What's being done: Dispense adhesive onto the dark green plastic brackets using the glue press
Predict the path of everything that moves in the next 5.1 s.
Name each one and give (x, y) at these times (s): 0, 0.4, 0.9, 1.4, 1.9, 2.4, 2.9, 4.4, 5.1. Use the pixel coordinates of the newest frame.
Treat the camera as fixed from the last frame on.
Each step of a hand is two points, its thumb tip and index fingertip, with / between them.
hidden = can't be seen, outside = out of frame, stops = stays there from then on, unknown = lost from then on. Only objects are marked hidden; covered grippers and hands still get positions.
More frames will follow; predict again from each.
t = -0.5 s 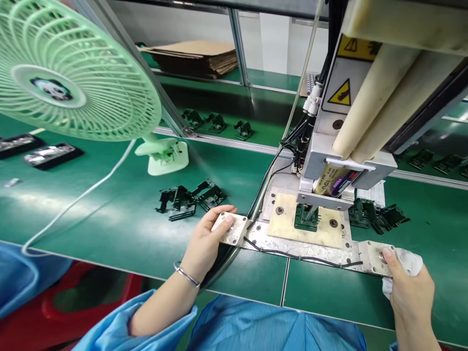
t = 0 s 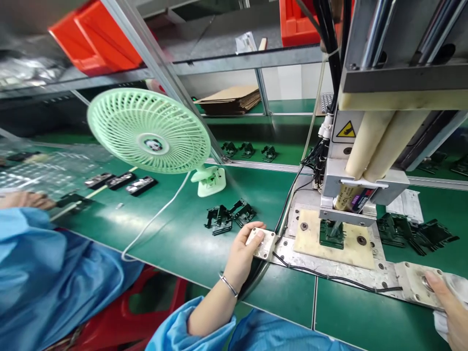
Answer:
white wiping cloth: (465, 294) (464, 292) (463, 291) (464, 292) (464, 292) (465, 291) (465, 291) (420, 167) (407, 217)
dark green plastic bracket: (332, 233) (332, 233) (332, 233) (332, 233) (332, 233) (332, 233) (332, 233) (400, 174) hidden

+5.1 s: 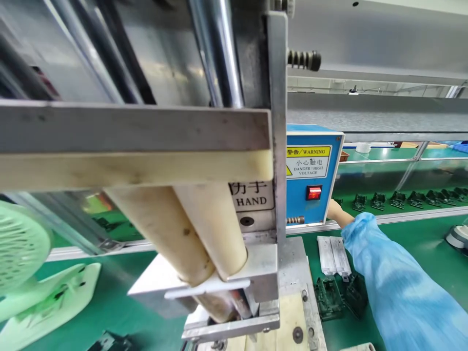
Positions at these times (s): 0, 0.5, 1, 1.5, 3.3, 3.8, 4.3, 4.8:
white wiping cloth: (337, 287) outside outside outside outside outside outside outside
dark green plastic bracket: hidden outside outside (265, 344) stops

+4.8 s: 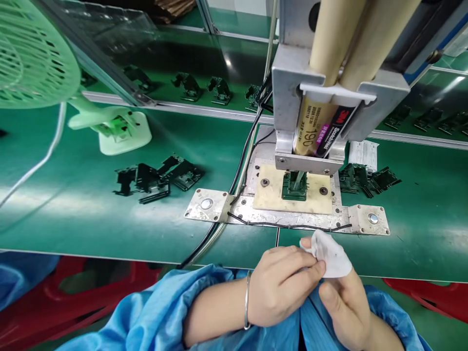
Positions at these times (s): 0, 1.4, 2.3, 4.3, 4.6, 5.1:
white wiping cloth: (331, 254) (410, 219) (335, 302) hidden (354, 238) (414, 246)
dark green plastic bracket: (295, 185) (295, 182) (287, 329) hidden hidden hidden
dark green plastic bracket: hidden hidden hidden hidden (301, 230) (295, 182)
left hand: (319, 277)/(327, 270) (302, 194)/(295, 167) (312, 286)/(310, 313) (331, 297)/(318, 223) (310, 238)/(302, 209) (301, 194)/(301, 168)
right hand: (324, 285)/(315, 241) (402, 210)/(396, 217) outside/(317, 323) unknown

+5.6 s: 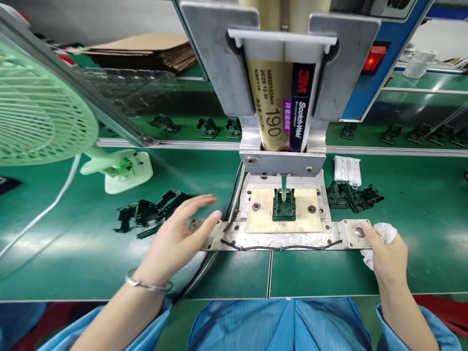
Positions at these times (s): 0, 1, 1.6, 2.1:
left hand: (228, 213)/(223, 202) (210, 218)/(207, 213) stops

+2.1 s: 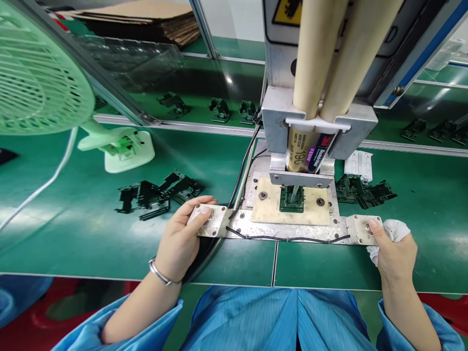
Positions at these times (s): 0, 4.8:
right hand: (368, 220)/(381, 231) (358, 115)/(364, 114)

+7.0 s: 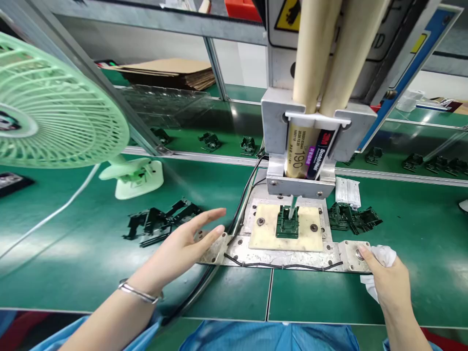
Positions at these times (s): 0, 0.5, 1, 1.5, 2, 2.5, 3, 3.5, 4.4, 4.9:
dark green plastic bracket: (287, 222) (287, 222) (287, 222) (287, 222) (287, 222) (287, 222) (287, 222) (287, 222) (287, 222) (280, 253)
left hand: (230, 227)/(227, 211) (215, 229)/(218, 220) (218, 232)/(217, 224) (217, 231)/(217, 224) (217, 232)/(217, 225) (219, 230)/(217, 225) (219, 231)/(217, 225) (219, 231)/(217, 225) (262, 236)/(253, 205) (288, 238)/(284, 246)

